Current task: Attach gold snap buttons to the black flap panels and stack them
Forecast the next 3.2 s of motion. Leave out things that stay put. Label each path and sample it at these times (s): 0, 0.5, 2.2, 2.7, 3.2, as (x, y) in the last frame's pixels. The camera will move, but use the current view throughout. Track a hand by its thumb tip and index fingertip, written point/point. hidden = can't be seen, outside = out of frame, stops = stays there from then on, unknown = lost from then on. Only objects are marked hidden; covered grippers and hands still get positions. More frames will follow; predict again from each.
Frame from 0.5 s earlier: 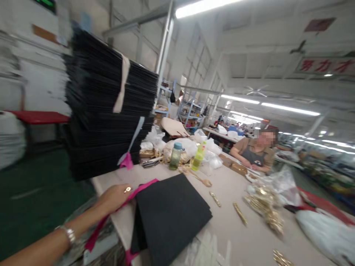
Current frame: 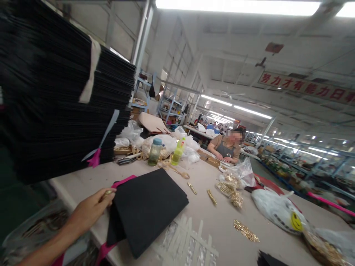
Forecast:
handful of gold snap buttons: (108, 193) (149, 259) hidden hidden hidden
left hand: (114, 194)/(114, 194) (157, 259)/(162, 248) unknown

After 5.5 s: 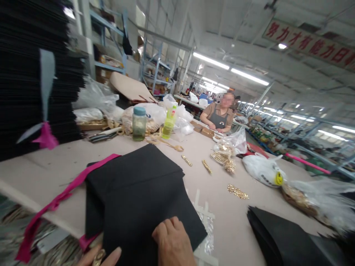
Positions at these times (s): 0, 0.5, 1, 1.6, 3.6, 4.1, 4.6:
black flap panel: (151, 222) (153, 227) (166, 241) (166, 251) hidden hidden (196, 235)
gold snap button: hidden hidden (182, 243) (160, 245) hidden hidden hidden
right hand: (162, 240)/(155, 240) (174, 246)/(167, 244) (180, 236)/(177, 235) (162, 240)/(161, 241) (231, 189)/(228, 189) (232, 188)/(228, 187) (220, 202)/(218, 203)

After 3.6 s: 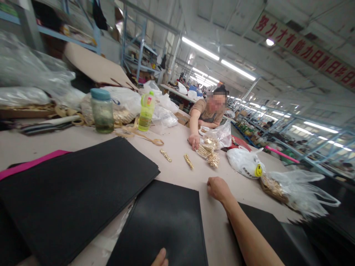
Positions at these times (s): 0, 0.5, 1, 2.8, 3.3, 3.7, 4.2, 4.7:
black flap panel: hidden hidden (163, 249) (155, 247) outside outside outside hidden
gold snap button: hidden hidden hidden (159, 262) outside outside hidden hidden
right hand: (212, 186)/(209, 185) (212, 185)/(209, 183) (198, 202)/(196, 203) (175, 245)/(180, 231) (228, 236)/(224, 212) unknown

